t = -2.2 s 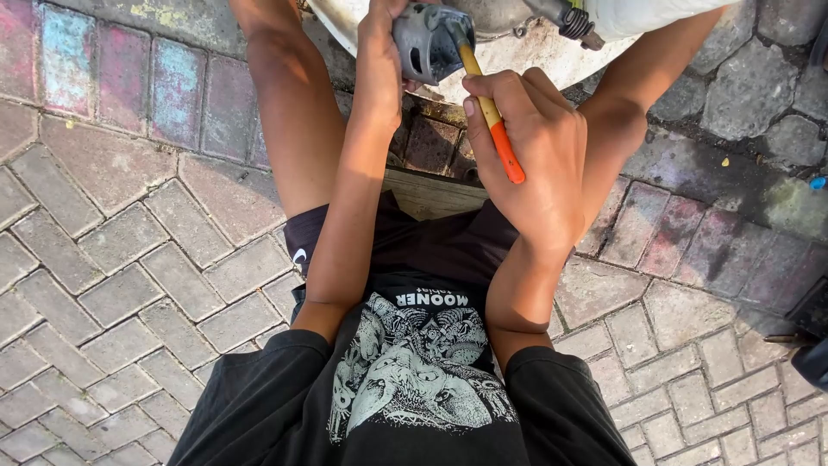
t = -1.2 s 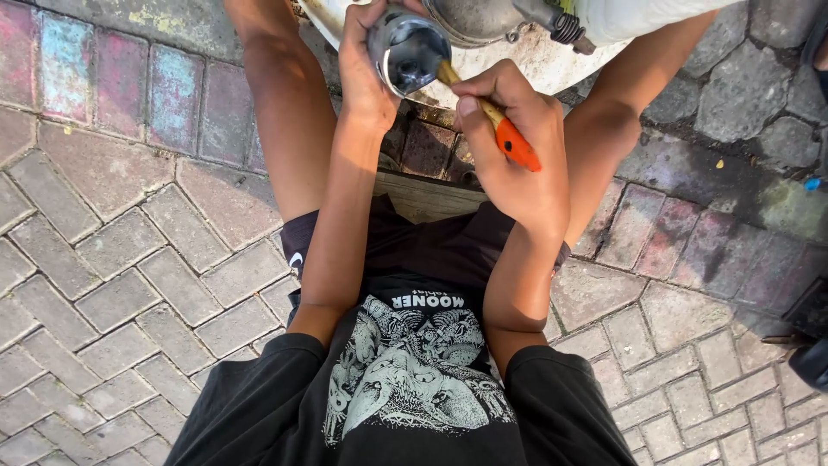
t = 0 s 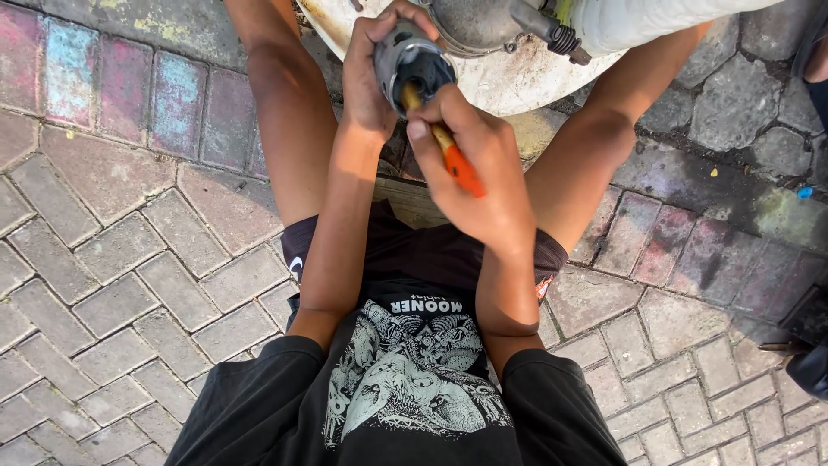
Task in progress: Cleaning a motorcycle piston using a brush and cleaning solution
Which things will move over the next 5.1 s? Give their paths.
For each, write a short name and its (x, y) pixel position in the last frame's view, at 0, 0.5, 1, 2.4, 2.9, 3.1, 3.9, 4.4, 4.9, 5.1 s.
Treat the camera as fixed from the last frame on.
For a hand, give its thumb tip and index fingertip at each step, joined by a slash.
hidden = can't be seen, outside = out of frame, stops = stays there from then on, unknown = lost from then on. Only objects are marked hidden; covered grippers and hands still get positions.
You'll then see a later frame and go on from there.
paintbrush with orange-tipped wooden handle: (442, 137) (476, 120) (437, 135) (471, 125) (464, 135) (477, 115) (473, 138) (467, 136) (476, 126) (475, 136)
right hand: (416, 127)/(426, 135) (458, 92)/(485, 136) (403, 113)/(440, 144) (449, 101)/(465, 137) (434, 106)/(457, 142) (457, 90)/(474, 129) (443, 114)/(463, 149) (436, 109)/(473, 144) (449, 102)/(463, 129) (442, 111)/(468, 147)

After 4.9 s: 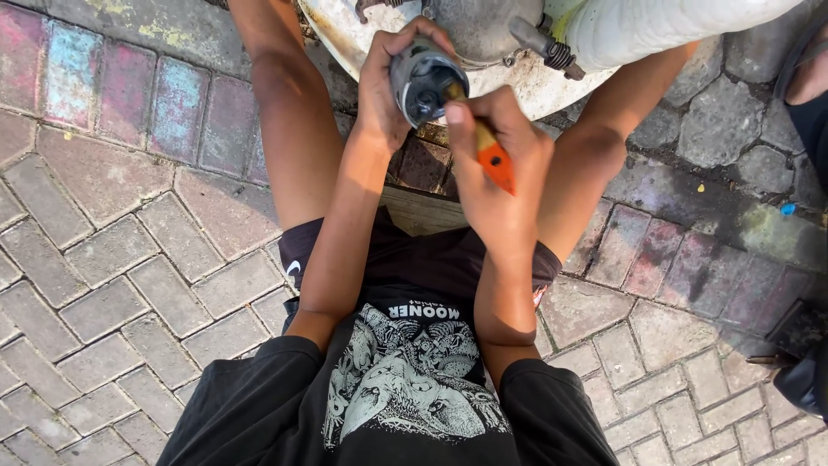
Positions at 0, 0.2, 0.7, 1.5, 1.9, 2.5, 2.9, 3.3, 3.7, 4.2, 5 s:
grey metal piston: (428, 82) (428, 80) (429, 90) (437, 96) (431, 90) (434, 87) (436, 82) (433, 77) (437, 75) (433, 71) (435, 83)
paintbrush with orange-tipped wooden handle: (480, 132) (479, 141) (459, 144) (484, 139) (460, 157) (472, 140) (488, 139) (481, 134) (491, 131) (483, 132) (473, 136)
left hand: (403, 35)/(442, 50) (404, 34)/(442, 53) (414, 43)/(444, 62) (428, 50)/(457, 68) (417, 45)/(444, 60) (414, 44)/(445, 59) (413, 40)/(446, 52) (405, 32)/(436, 50) (404, 30)/(437, 51) (399, 28)/(432, 46) (425, 41)/(459, 63)
right hand: (454, 109)/(467, 135) (448, 117)/(471, 152) (438, 125)/(456, 150) (456, 117)/(472, 140) (423, 158)/(436, 145) (440, 133)/(459, 134) (465, 126)/(465, 117) (466, 127)/(464, 123) (472, 119)/(465, 111) (470, 108)/(468, 111) (452, 121)/(448, 123)

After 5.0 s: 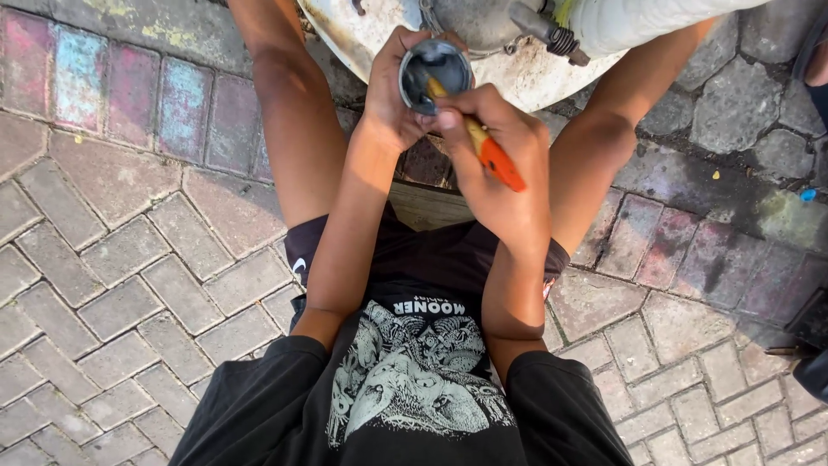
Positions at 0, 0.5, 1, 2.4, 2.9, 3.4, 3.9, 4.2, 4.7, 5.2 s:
grey metal piston: (433, 75) (425, 75) (422, 81) (444, 35) (434, 34) (419, 43) (422, 44) (419, 44) (408, 47) (409, 48)
paintbrush with orange-tipped wooden handle: (471, 128) (461, 139) (474, 125) (497, 105) (496, 108) (496, 100) (518, 109) (511, 124) (517, 134) (501, 136)
left hand: (422, 31)/(458, 53) (416, 29)/(447, 55) (413, 30)/(443, 55) (423, 17)/(425, 19) (395, 8)/(425, 3) (382, 11)/(444, 14) (384, 10)/(451, 21) (396, 19)/(460, 38) (403, 20)/(447, 28) (402, 30)/(445, 25)
right hand: (448, 113)/(445, 115) (438, 118)/(438, 134) (453, 101)/(460, 121) (476, 89)/(473, 80) (485, 102)/(479, 101) (484, 108)/(479, 91) (514, 103)/(501, 107) (501, 111)/(489, 119) (507, 118)/(489, 126) (484, 122)/(472, 134)

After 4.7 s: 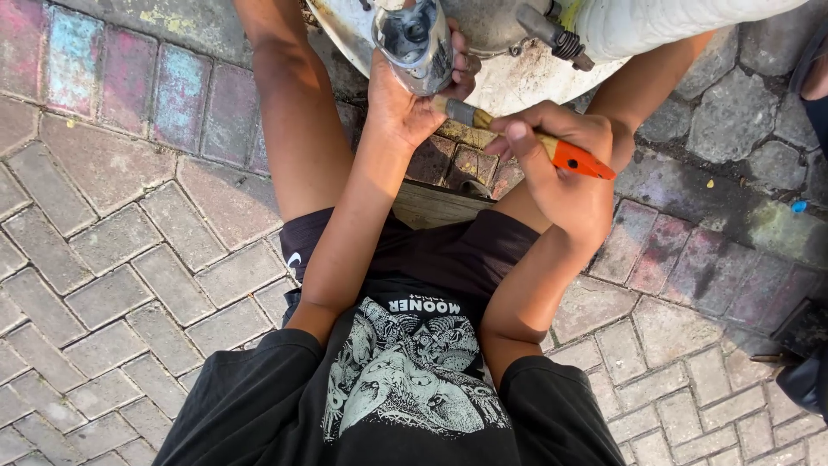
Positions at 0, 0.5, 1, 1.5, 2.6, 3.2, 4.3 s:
grey metal piston: (414, 45) (415, 45) (417, 43) (439, 47) (405, 60) (387, 87) (412, 49)
paintbrush with orange-tipped wooden handle: (523, 137) (507, 139) (522, 109) (516, 125) (543, 133) (533, 145) (536, 121)
left hand: (410, 18)/(453, 27) (407, 28)/(451, 24) (403, 25)/(451, 24) (409, 26)/(462, 31) (404, 18)/(447, 53) (389, 32)/(458, 32) (398, 20)/(453, 44)
right hand: (513, 121)/(494, 129) (490, 124)/(477, 136) (514, 97)/(506, 109) (505, 118)/(495, 120) (551, 115)/(527, 115) (545, 133)/(529, 145) (552, 107)/(531, 116)

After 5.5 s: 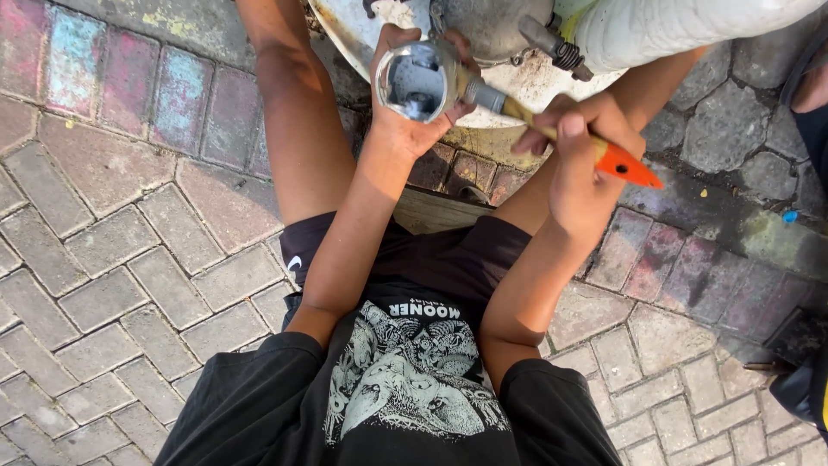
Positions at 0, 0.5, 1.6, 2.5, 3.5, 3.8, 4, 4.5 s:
grey metal piston: (418, 80) (417, 117) (420, 118) (428, 133) (442, 139) (448, 146) (453, 135) (454, 77)
paintbrush with orange-tipped wooden handle: (550, 129) (564, 155) (568, 150) (550, 143) (548, 125) (535, 135) (549, 134) (533, 131)
left hand: (414, 32)/(458, 53) (427, 66)/(468, 110) (428, 78)/(469, 77) (443, 93)/(472, 83) (467, 123)/(486, 119) (464, 90)/(469, 126) (462, 76)/(433, 99) (416, 37)/(453, 50)
right hand: (575, 112)/(548, 131) (592, 139)/(568, 158) (586, 135)/(560, 154) (566, 125)/(540, 143) (558, 98)/(532, 122) (542, 116)/(522, 138) (555, 107)/(528, 131) (538, 108)/(512, 121)

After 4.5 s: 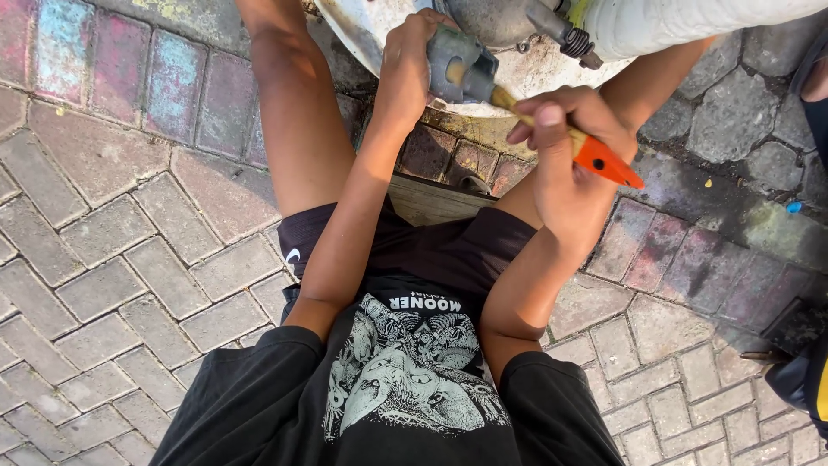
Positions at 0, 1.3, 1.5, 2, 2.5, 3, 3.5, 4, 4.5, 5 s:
grey metal piston: (459, 65) (464, 23) (467, 29) (467, 26) (458, 35) (432, 40) (425, 44) (454, 92) (434, 45) (446, 49)
paintbrush with orange-tipped wooden handle: (543, 126) (516, 105) (527, 92) (523, 120) (514, 123) (525, 128) (533, 134) (499, 140) (521, 112) (531, 111)
left hand: (419, 22)/(458, 35) (420, 12)/outside (427, 18)/outside (432, 0)/(471, 17) (426, 3)/(485, 33) (425, 21)/(474, 27) (429, 14)/(467, 26) (454, 40)/(484, 65) (436, 22)/(470, 28) (437, 32)/(479, 33)
right hand: (550, 102)/(521, 114) (513, 96)/(492, 91) (528, 92)/(510, 78) (510, 118)/(496, 120) (496, 116)/(488, 115) (514, 117)/(500, 122) (525, 114)/(505, 127) (478, 113)/(472, 126) (524, 103)/(502, 101) (525, 100)/(505, 106)

